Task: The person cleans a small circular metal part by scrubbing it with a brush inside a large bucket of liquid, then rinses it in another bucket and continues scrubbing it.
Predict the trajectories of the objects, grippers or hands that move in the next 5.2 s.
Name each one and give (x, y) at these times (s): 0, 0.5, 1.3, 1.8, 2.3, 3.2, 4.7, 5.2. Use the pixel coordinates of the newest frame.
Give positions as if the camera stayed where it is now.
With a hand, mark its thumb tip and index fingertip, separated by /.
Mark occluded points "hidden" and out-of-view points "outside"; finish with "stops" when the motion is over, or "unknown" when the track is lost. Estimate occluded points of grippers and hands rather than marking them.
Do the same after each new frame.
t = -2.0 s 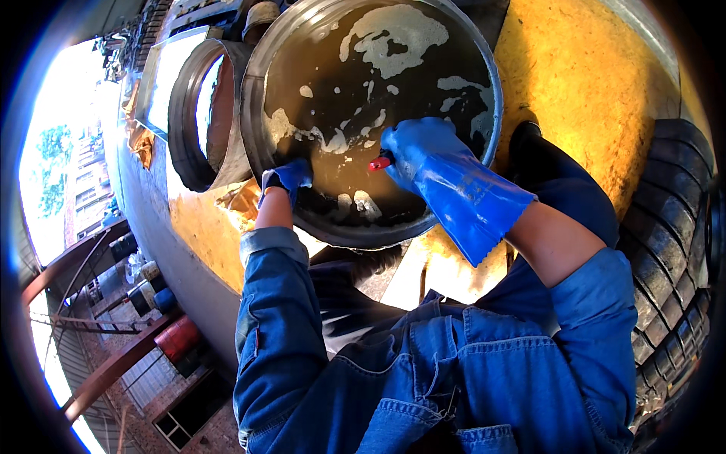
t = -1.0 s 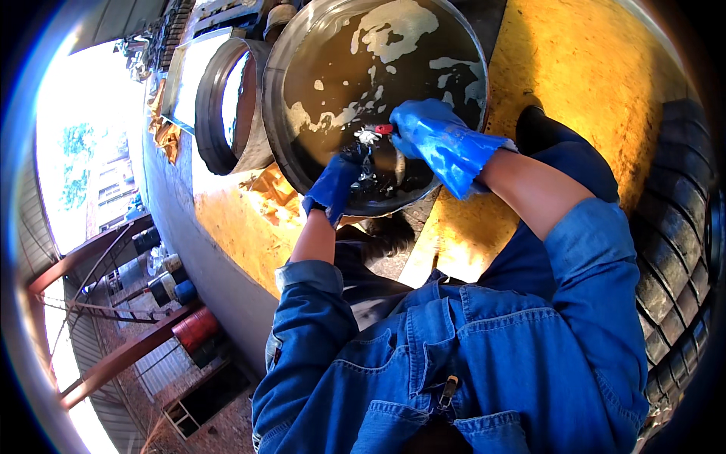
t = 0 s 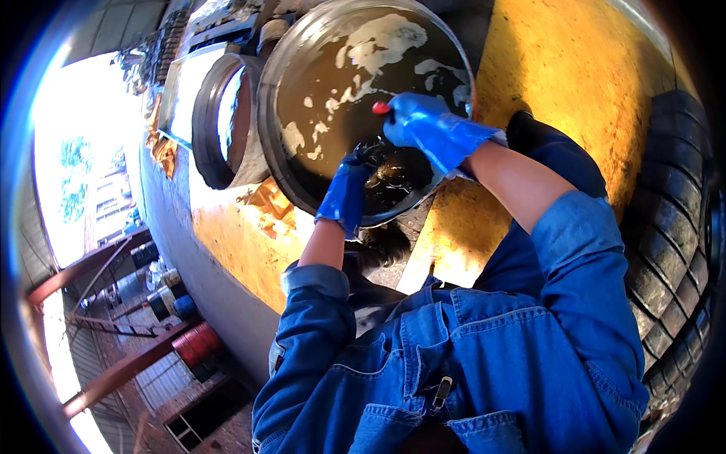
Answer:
brush with red-tipped handle: (385, 110) (365, 124) (363, 118) (371, 170) (378, 117) (382, 136) (347, 150) (380, 127)
round perforated metal part: (369, 153) (348, 168) (363, 149) (354, 149) (357, 144) (364, 151) (355, 159) (375, 151)
left hand: (381, 165)/(381, 156) (353, 167)/(357, 154) (343, 147)/(361, 139) (341, 150)/(354, 138) (341, 147)/(352, 134) (347, 146)/(365, 137) (365, 152)/(368, 141) (379, 162)/(376, 142)
right hand: (390, 124)/(397, 122) (360, 134)/(373, 132) (357, 125)/(360, 124) (369, 169)/(357, 167) (370, 126)/(370, 123) (384, 143)/(379, 138) (345, 158)/(338, 150) (365, 134)/(366, 129)

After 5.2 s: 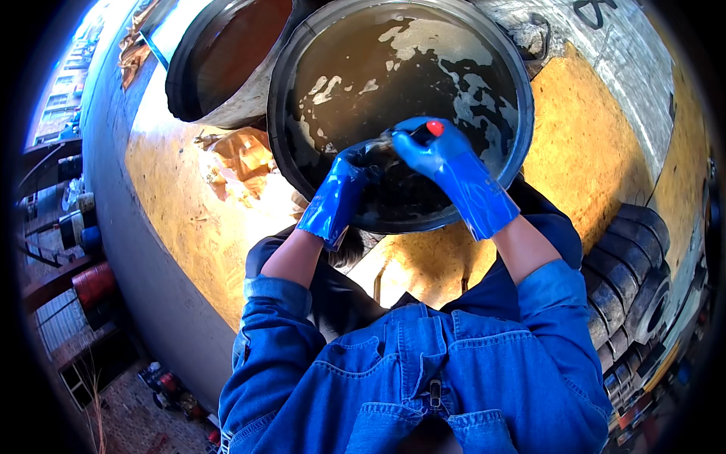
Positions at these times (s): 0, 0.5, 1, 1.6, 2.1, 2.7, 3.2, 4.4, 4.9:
brush with red-tipped handle: (411, 136) (420, 145) (433, 188) (434, 181) (435, 181) (437, 181) (442, 179) (426, 149) (419, 153)
round perforated metal part: (375, 153) (354, 144) (351, 135) (354, 135) (357, 135) (357, 120) (191, 179) hidden hidden
left hand: (376, 166)/(380, 144) (358, 146)/(360, 129) (343, 137)/(350, 123) (347, 138)/(352, 124) (353, 138)/(358, 126) (349, 133)/(356, 117) (202, 178)/(204, 168) (350, 151)/(346, 135) (316, 167)/(314, 161)
right hand: (393, 137)/(392, 131) (408, 149)/(404, 140) (420, 191)/(419, 179) (428, 187)/(428, 177) (428, 185)/(430, 176) (426, 187)/(428, 177) (431, 183)/(432, 175) (419, 154)/(421, 151) (418, 159)/(419, 155)

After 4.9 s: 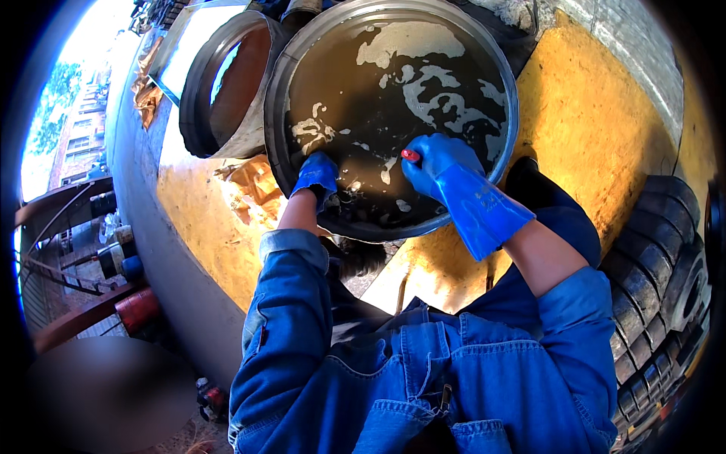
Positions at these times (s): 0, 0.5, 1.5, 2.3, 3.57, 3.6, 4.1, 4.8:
brush with red-tipped handle: (413, 157) (402, 166) (403, 132) (389, 142) (384, 172) (386, 169) (409, 132) (417, 131)
round perforated metal part: hidden hidden (336, 175) (364, 163) (359, 159) (358, 160) (369, 159) (358, 167)
left hand: (332, 181)/(330, 175) (323, 162)/(324, 157) (338, 169)/(345, 159) (362, 171)/(367, 154) (349, 158)/(361, 150) (353, 159)/(363, 150) (349, 153)/(361, 148) (339, 145)/(364, 137)
right hand: (411, 164)/(415, 159) (407, 169)/(412, 167) (389, 146)/(397, 150) (374, 149)/(386, 152) (374, 170)/(372, 164) (377, 166)/(375, 160) (389, 139)/(389, 138) (398, 135)/(398, 136)

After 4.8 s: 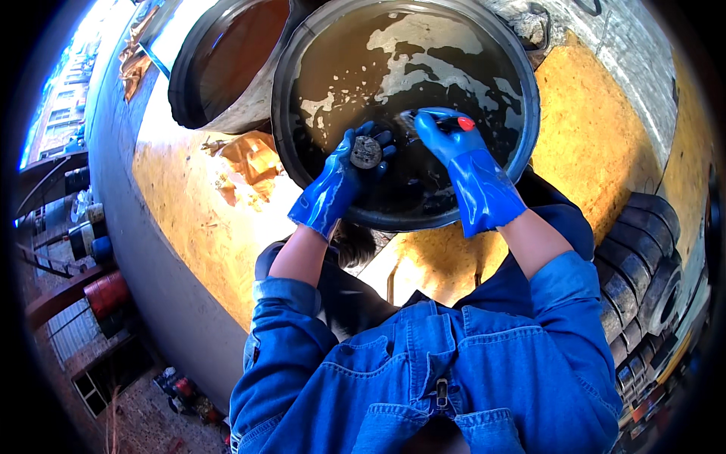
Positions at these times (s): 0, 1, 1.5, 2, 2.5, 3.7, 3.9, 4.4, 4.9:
brush with red-tipped handle: (437, 123) (427, 134) (419, 133) (406, 142) (427, 163) (442, 175) (444, 177) (454, 174) (447, 177)
round perforated metal part: (365, 152) (371, 155) (382, 160) (376, 160) (359, 134) (370, 123) (375, 126) (228, 148) (214, 169)
left hand: (349, 126)/(376, 121) (353, 129)/(379, 129) (351, 127)/(388, 135) (350, 126)/(388, 137) (356, 123)/(372, 115) (372, 123)/(374, 93) (364, 129)/(369, 108) (220, 155)/(235, 149) (220, 162)/(226, 152)
right hand: (418, 124)/(416, 125) (413, 137)/(412, 131) (399, 141)/(397, 132) (390, 147)/(386, 140) (417, 161)/(415, 155) unknown

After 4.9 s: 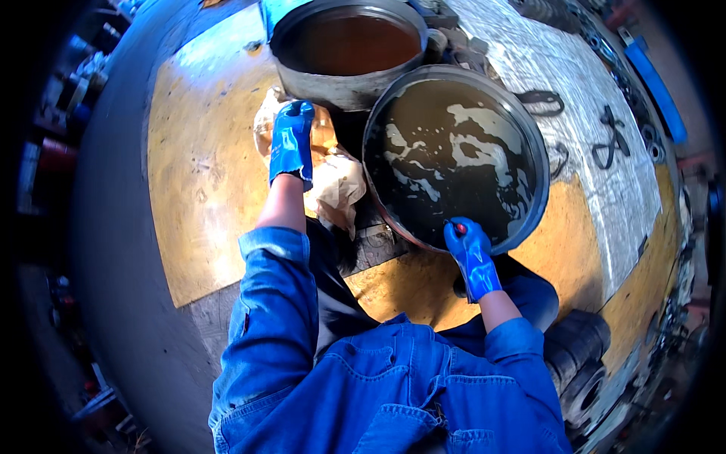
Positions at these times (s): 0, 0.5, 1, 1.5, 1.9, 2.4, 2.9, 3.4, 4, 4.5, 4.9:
brush with red-tipped handle: (458, 228) (460, 213) (466, 191) (463, 191) (464, 194) (461, 191) (462, 193) (458, 192) (447, 193) (460, 174) (467, 179)
left hand: (308, 106)/(312, 105) (428, 177)/(419, 166) (375, 169)/(373, 162) (366, 163)/(368, 155) (356, 164)/(357, 158) (381, 184)/(385, 176) (389, 181)/(389, 172) (381, 183)/(384, 182) (380, 196)/(385, 191) (410, 186)/(413, 177) (417, 190)/(419, 181)
right hand: (449, 225)/(452, 223) (456, 215)/(457, 214) (466, 198)/(465, 201) (467, 202)/(465, 202) (468, 205)/(467, 205) (464, 203)/(465, 202) (466, 209)/(467, 209) (464, 213)/(462, 211) (454, 220)/(455, 216) (446, 177)/(443, 182) (456, 177)/(453, 183)

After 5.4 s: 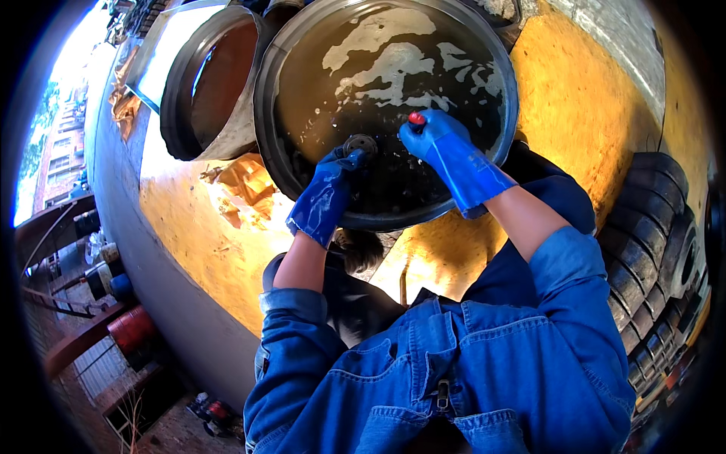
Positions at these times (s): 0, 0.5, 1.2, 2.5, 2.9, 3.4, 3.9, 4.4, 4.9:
brush with red-tipped handle: (415, 125) (378, 182) (401, 130) (398, 143) (401, 144) (390, 180) (402, 153) (385, 169) (414, 138)
round perforated metal part: (360, 149) (365, 151) (363, 145) (375, 138) (369, 153) (369, 152) (374, 162) (368, 167) (371, 142)
left hand: (359, 151)/(365, 141) (355, 146)/(372, 145) (346, 143)/(362, 136) (357, 130)/(380, 130) (356, 137)/(368, 129) (358, 143)/(367, 128) (358, 141)/(375, 134) (351, 133)/(385, 143) (356, 132)/(367, 114)
right hand: (406, 127)/(415, 130) (375, 178)/(364, 175) (386, 142)/(382, 134) (389, 157)/(395, 151) (402, 140)/(398, 132) (388, 171)/(374, 163) (393, 156)/(383, 144) (377, 169)/(371, 162) (394, 151)/(402, 153)

